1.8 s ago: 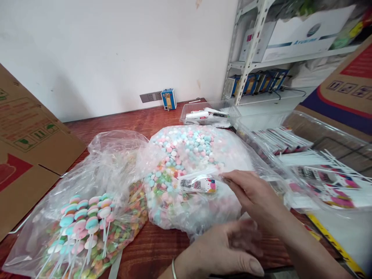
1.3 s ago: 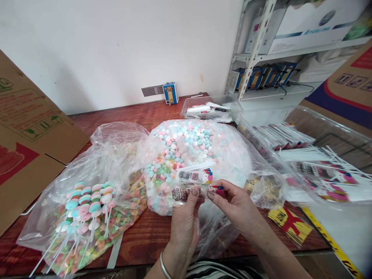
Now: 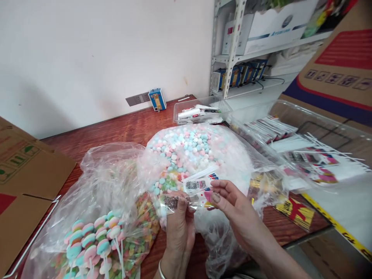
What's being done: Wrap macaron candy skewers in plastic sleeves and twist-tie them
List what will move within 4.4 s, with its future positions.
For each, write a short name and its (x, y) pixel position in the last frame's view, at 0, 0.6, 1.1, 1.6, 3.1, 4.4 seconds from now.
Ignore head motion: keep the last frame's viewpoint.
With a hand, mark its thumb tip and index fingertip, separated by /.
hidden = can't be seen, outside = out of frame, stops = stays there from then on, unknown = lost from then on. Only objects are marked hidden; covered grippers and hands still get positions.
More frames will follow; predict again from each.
clear printed plastic sleeve: (187, 202) (238, 226) (213, 232) outside (172, 241) (186, 198)
pastel macaron candy skewer: hidden hidden hidden hidden (225, 243) (218, 214)
left hand: (184, 196)/(182, 200) (225, 213)/(221, 214) (202, 224)/(205, 226) outside (166, 236)/(163, 234) (186, 189)/(185, 189)
right hand: (212, 192)/(212, 186) (275, 227)/(266, 209) (269, 255)/(261, 241) (132, 262)/(136, 267) (267, 271)/(269, 266) (248, 229)/(245, 237)

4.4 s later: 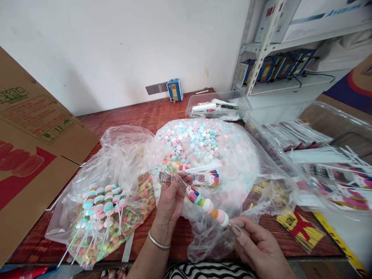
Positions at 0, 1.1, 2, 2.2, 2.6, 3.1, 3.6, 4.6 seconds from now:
clear printed plastic sleeve: (179, 184) (185, 176) (192, 179) (188, 178) (187, 175) (192, 175) (187, 176) (192, 178)
pastel macaron candy skewer: (208, 207) (203, 194) (205, 195) (203, 191) (202, 190) (206, 188) (203, 193) (204, 189)
left hand: (180, 176)/(180, 177) (191, 168)/(194, 175) (195, 170)/(203, 181) (191, 170)/(197, 171) (186, 166)/(193, 170) (194, 168)/(204, 175) (188, 163)/(194, 170) (191, 166)/(198, 169)
right hand: (233, 226)/(229, 234) (220, 219)/(214, 217) (217, 217)/(212, 212) (219, 211)/(215, 211) (218, 214)/(215, 217) (218, 207)/(215, 212) (222, 212)/(219, 221) (222, 206)/(223, 220)

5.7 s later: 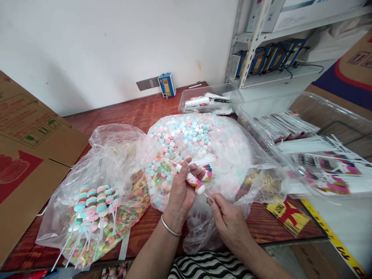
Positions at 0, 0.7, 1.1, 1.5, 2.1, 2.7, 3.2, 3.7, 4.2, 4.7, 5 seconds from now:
clear printed plastic sleeve: (185, 172) (186, 171) (186, 172) (188, 170) (193, 171) (193, 173) (187, 175) (186, 179) (190, 177) (194, 166) (193, 166)
pastel macaron candy skewer: (191, 178) (189, 176) (190, 177) (190, 173) (197, 177) (197, 179) (191, 180) (187, 181) (190, 178) (195, 168) (193, 167)
left hand: (186, 162)/(190, 161) (183, 162)/(190, 163) (186, 161)/(190, 163) (189, 164)/(194, 161) (201, 171)/(200, 168) (202, 175)/(201, 172) (190, 169)/(192, 169) (183, 162)/(186, 159) (188, 163)/(191, 161) (208, 176)/(209, 173) (213, 183)/(221, 183)
right hand: (210, 200)/(208, 209) (206, 198)/(204, 209) (214, 203)/(212, 210) (211, 197)/(207, 207) (209, 189)/(212, 200) (207, 191)/(211, 204) (208, 197)/(205, 213) (206, 203)/(206, 214) (205, 199)/(201, 204) (209, 193)/(204, 199) (211, 194)/(204, 198)

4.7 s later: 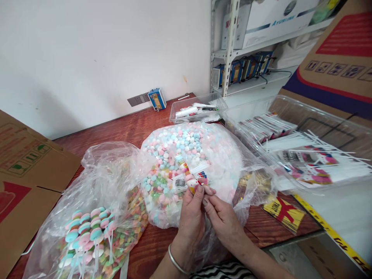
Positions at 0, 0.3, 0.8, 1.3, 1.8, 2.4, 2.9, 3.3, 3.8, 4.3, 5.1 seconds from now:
clear printed plastic sleeve: (188, 175) (187, 176) (193, 177) (191, 184) (193, 185) (189, 191) (188, 191) (188, 187) (186, 187) (187, 191) (193, 187)
pastel macaron candy skewer: (188, 177) (187, 177) (194, 178) (192, 185) (194, 186) (189, 193) (189, 193) (189, 188) (187, 189) (188, 192) (194, 188)
left hand: (201, 184)/(203, 180) (207, 191)/(215, 189) (203, 196)/(206, 197) (207, 201)/(213, 206) (202, 199)/(200, 197) (195, 202)/(198, 203) (201, 206)/(202, 197) (197, 199)/(200, 191) (195, 201)/(201, 193) (198, 202)/(204, 195) (201, 203)/(207, 203)
right hand: (205, 201)/(201, 207) (207, 202)/(201, 207) (206, 207)/(205, 218) (212, 198)/(209, 199) (207, 205)/(204, 198) (207, 202)/(202, 199) (200, 211)/(193, 199) (194, 210)/(192, 198) (193, 211)/(192, 193) (192, 205)/(188, 195) (207, 209)/(204, 211)

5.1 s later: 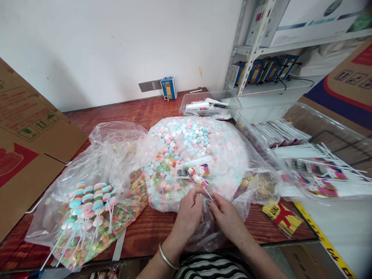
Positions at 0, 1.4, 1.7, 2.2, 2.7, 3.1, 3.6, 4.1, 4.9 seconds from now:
clear printed plastic sleeve: (197, 178) (186, 176) (185, 177) (153, 172) (236, 214) (221, 197) (250, 203) (246, 198) (242, 192)
pastel macaron candy skewer: (198, 179) (187, 177) (187, 180) (155, 174) (236, 217) (221, 199) (249, 203) (244, 198) (242, 193)
gold twist tie: hidden hidden hidden hidden hidden hidden (231, 217) (229, 210) (227, 207)
left hand: (204, 194)/(209, 195) (201, 193)/(204, 189) (200, 198)/(203, 192) (173, 190)/(171, 191) (239, 238)/(245, 241) (224, 215)/(224, 216) (226, 209)/(231, 217) (228, 207)/(231, 206) (229, 212)/(231, 202)
right hand: (208, 201)/(205, 202) (208, 193)/(204, 194) (202, 195)/(200, 203) (206, 191)/(206, 195) (255, 233)/(256, 235) (259, 234)/(259, 241) (236, 220)/(235, 225) (234, 213)/(233, 218) (232, 208)/(231, 214)

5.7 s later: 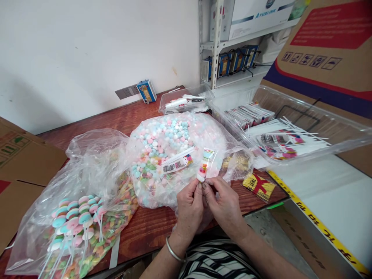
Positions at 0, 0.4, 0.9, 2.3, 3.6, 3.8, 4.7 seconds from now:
clear printed plastic sleeve: (205, 165) (198, 219) (196, 207) hidden hidden hidden hidden
pastel macaron candy skewer: (205, 167) (198, 218) (196, 205) hidden hidden hidden hidden
clear printed plastic sleeve: hidden hidden hidden (176, 165) (194, 186) (193, 190) (190, 191)
left hand: (203, 185)/(210, 182) (191, 188)/(197, 186) (153, 199)/(208, 199) (144, 233)/(148, 220) (194, 183)/(191, 185) (193, 184)/(189, 183) (187, 185)/(186, 184)
right hand: (206, 184)/(204, 188) (208, 191)/(210, 197) (204, 205)/(206, 213) (188, 160)/(186, 157) (208, 188)/(209, 195) (208, 188)/(212, 201) (202, 189)/(208, 201)

